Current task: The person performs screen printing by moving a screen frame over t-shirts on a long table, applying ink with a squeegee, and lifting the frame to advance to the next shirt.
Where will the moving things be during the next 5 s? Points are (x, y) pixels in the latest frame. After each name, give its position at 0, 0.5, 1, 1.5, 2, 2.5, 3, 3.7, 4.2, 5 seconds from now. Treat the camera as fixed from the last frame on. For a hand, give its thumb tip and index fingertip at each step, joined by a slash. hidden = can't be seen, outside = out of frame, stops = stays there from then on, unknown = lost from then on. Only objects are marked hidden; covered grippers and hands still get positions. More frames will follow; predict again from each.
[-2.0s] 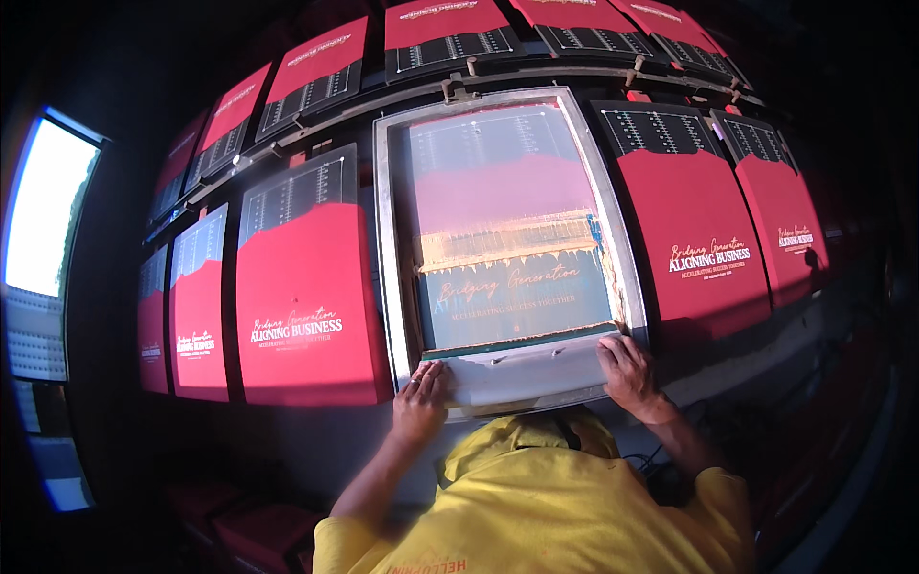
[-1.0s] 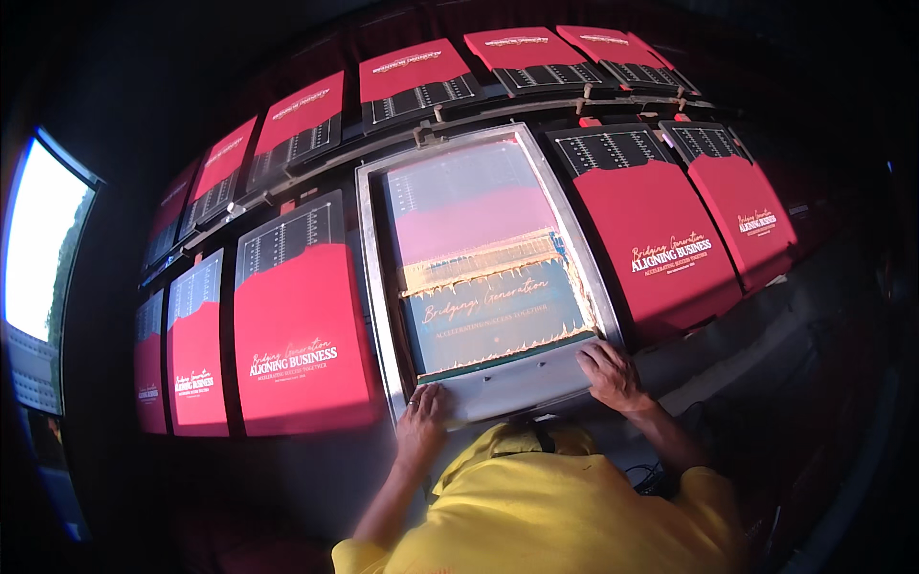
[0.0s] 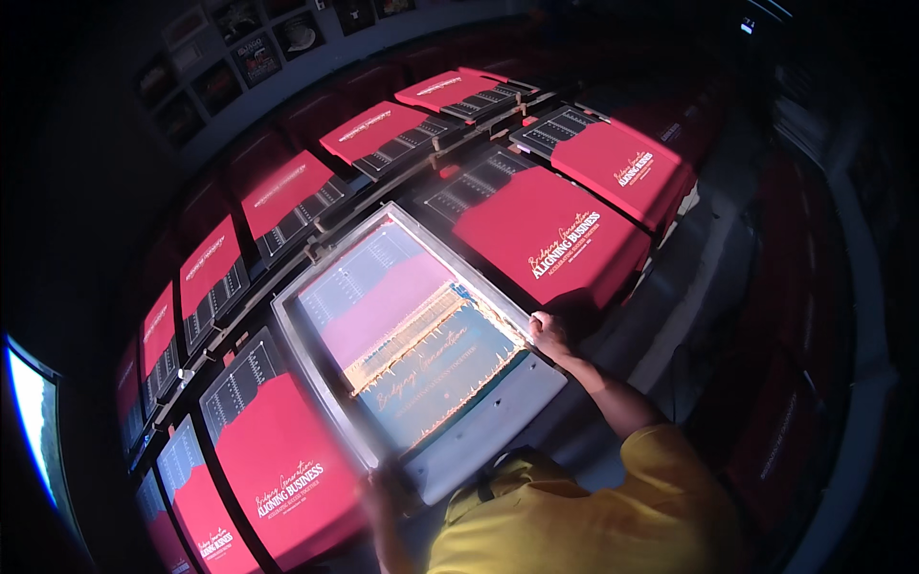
aluminum screen printing frame: (409, 342) (396, 333) (324, 401) (300, 428) (298, 427) (276, 456) (285, 450) (281, 452) (284, 452) (271, 461)
metal-handled squeegee: (484, 428) (484, 428) (484, 428) (484, 428) (484, 428) (312, 550) (294, 542) (271, 476) (262, 478) (295, 542)
left hand: (372, 472)/(369, 473) (362, 474)/(368, 471) (290, 535)/(302, 535) (267, 540)/(278, 541) (273, 536)/(276, 535) (269, 562)/(278, 561) (345, 559)/(366, 559) (346, 559)/(359, 570) (351, 560)/(362, 571) (317, 573)/(313, 564)
right hand: (527, 319)/(528, 320) (532, 322)/(541, 321) (464, 401)/(475, 396) (412, 430)/(423, 427) (407, 437)/(416, 433) (370, 505)/(364, 485) (343, 524)/(324, 517) (314, 462)/(295, 454) (300, 463)/(284, 454) (342, 523)/(327, 517)

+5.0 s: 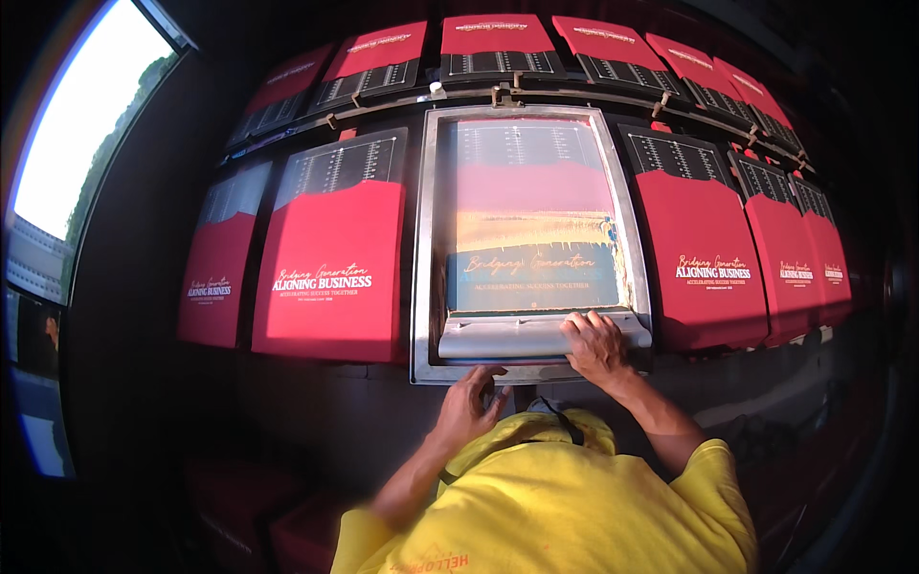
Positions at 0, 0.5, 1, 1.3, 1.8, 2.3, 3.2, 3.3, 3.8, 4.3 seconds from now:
aluminum screen printing frame: (527, 232) (527, 232) (527, 232) (527, 232) (527, 232) (527, 232) (504, 225) (480, 227) (340, 255) (328, 241)
metal-handled squeegee: (537, 336) (534, 323) (529, 326) (525, 251) (535, 351) (537, 361) (481, 372) stops
left hand: (503, 387)/(503, 373) (451, 339)/(461, 324) (448, 329)/(458, 312) (445, 256)/(453, 250) (456, 365)/(464, 341) (470, 372)/(457, 334) (392, 327)/(398, 324) (364, 330)/(372, 326) (261, 332)/(268, 331) (253, 314)/(261, 317)
right hand: (573, 342)/(568, 327) (609, 333)/(609, 322) (602, 327)/(599, 315) (593, 260)/(593, 241) (609, 357)/(606, 335) (612, 348)/(624, 324) (649, 311)/(647, 310) (632, 316)/(632, 313) (475, 325)/(482, 317) (448, 306)/(457, 301)

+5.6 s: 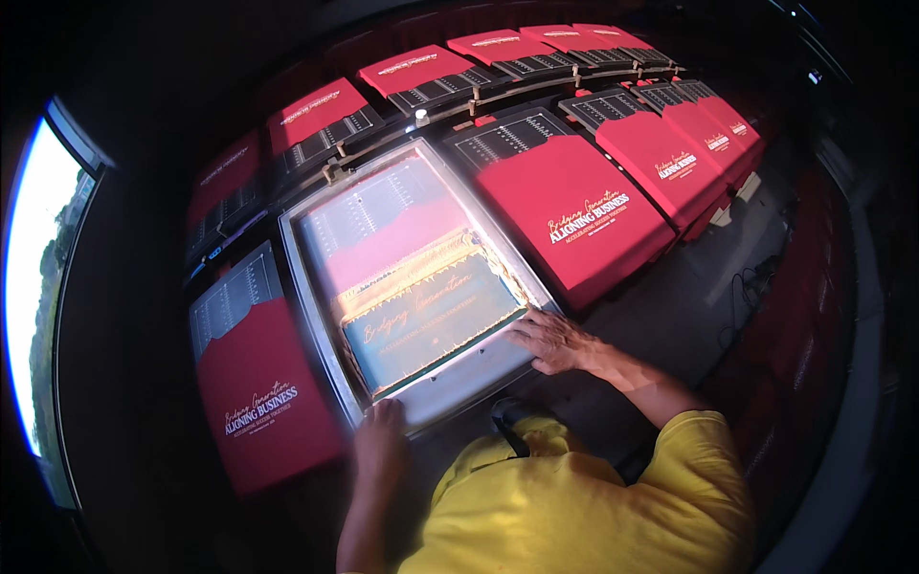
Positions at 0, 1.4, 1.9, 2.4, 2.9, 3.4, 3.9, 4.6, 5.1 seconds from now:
aluminum screen printing frame: (406, 276) (403, 281) (403, 281) (405, 276) (401, 273) (287, 353) (258, 364) (254, 359) (240, 381)
metal-handled squeegee: (462, 377) (464, 372) (474, 383) (475, 391) (475, 391) (475, 391) (475, 391) (475, 391) (302, 462)
left hand: (398, 435)/(399, 407) (393, 417)/(392, 393) (424, 440)/(404, 405) (356, 412)/(353, 410) (348, 414)/(347, 411) (252, 469)/(256, 463) (227, 461)/(233, 458) (231, 464)/(235, 462) (254, 505)/(266, 507)
right hand: (536, 357)/(512, 337) (539, 339)/(522, 325) (530, 374)/(523, 339) (554, 283)/(550, 283) (562, 282)/(559, 279) (447, 362)/(446, 356) (381, 364)/(383, 363) (378, 370)/(380, 362) (324, 485)/(301, 451)

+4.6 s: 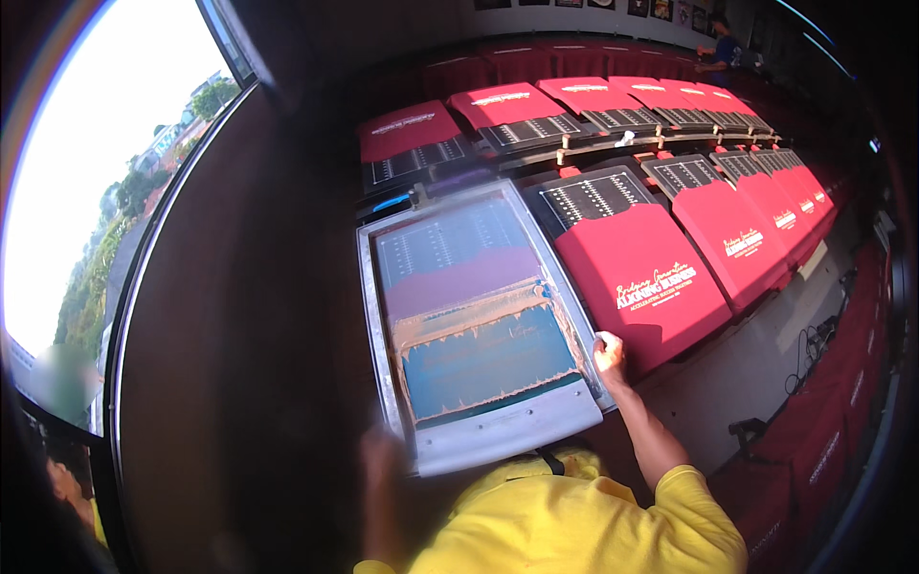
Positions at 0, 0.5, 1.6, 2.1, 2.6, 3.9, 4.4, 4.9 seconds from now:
aluminum screen printing frame: (467, 309) (485, 320) (470, 315) (472, 318) stops
metal-handled squeegee: (505, 428) (504, 428) (479, 332) (483, 327) (490, 352) (505, 417) (474, 329) (504, 427)
left hand: (390, 426)/(389, 425) (442, 474)/(448, 478) (501, 456)/(510, 469) (501, 459)/(510, 470) (501, 453)/(508, 466) (436, 441)/(436, 424) (403, 352)/(409, 346) (435, 464)/(439, 435)
right hand: (598, 339)/(597, 334) (545, 447)/(532, 406) (506, 328)/(502, 325) (511, 327)/(503, 317) (523, 355)/(515, 337) (571, 399)/(564, 391) (539, 312)/(529, 302) (565, 423)/(565, 405)

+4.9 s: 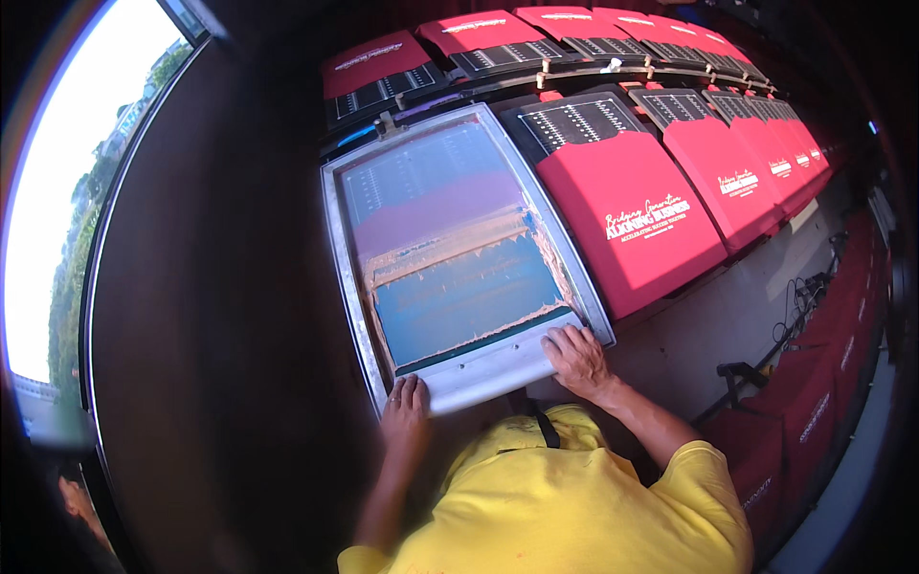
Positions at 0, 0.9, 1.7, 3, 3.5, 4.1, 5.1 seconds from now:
aluminum screen printing frame: (452, 251) (461, 251) (570, 216) (710, 559) outside outside outside
metal-handled squeegee: (488, 369) (567, 538) stops
left hand: (419, 413)/(419, 382) (353, 374)/(358, 387) (390, 304)/(400, 310) (755, 421)/(746, 423) (678, 518)/(675, 510) (676, 524)/(671, 518) (679, 514)/(678, 509)
right hand: (553, 362)/(552, 343) (574, 299)/(578, 286) (655, 307)/(654, 296) outside outside outside outside

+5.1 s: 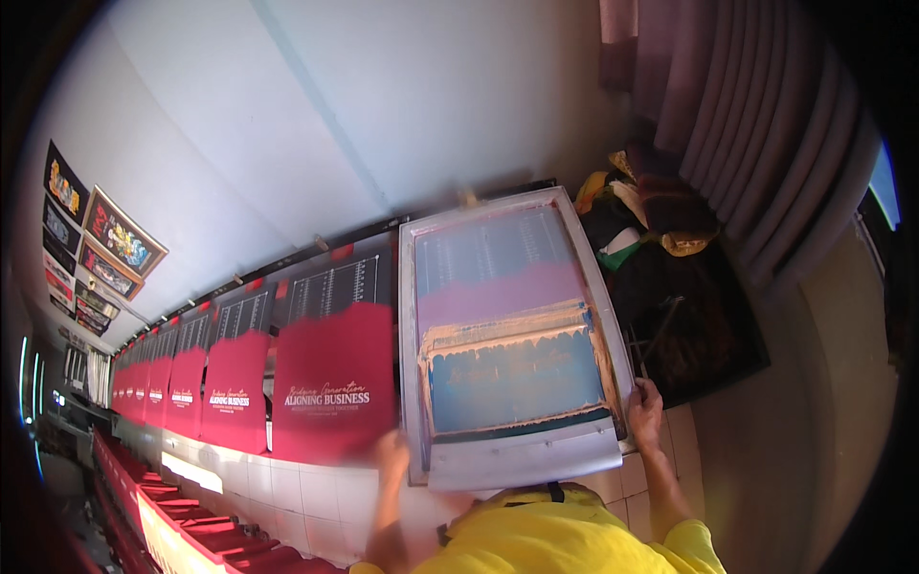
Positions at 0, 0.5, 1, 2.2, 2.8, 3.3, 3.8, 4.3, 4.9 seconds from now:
metal-handled squeegee: (526, 453) (528, 449) (531, 431) (520, 338) (525, 378) (534, 421) (520, 409) (527, 439) (511, 366)
left hand: (403, 434)/(404, 432) (482, 503)/(481, 513) (514, 466)/(526, 477) (513, 477)/(520, 494) (511, 473)/(512, 489) (474, 474)/(465, 447) (441, 427)/(448, 414) (444, 454)/(452, 437) (428, 382)/(441, 369)
right hand: (637, 391)/(636, 381) (567, 475)/(555, 451) (560, 449)/(553, 434) (547, 346)/(541, 336) (552, 392)/(553, 371) (559, 436)/(554, 422) (594, 414)/(593, 402) (594, 432)/(588, 418) (586, 363)/(581, 358)

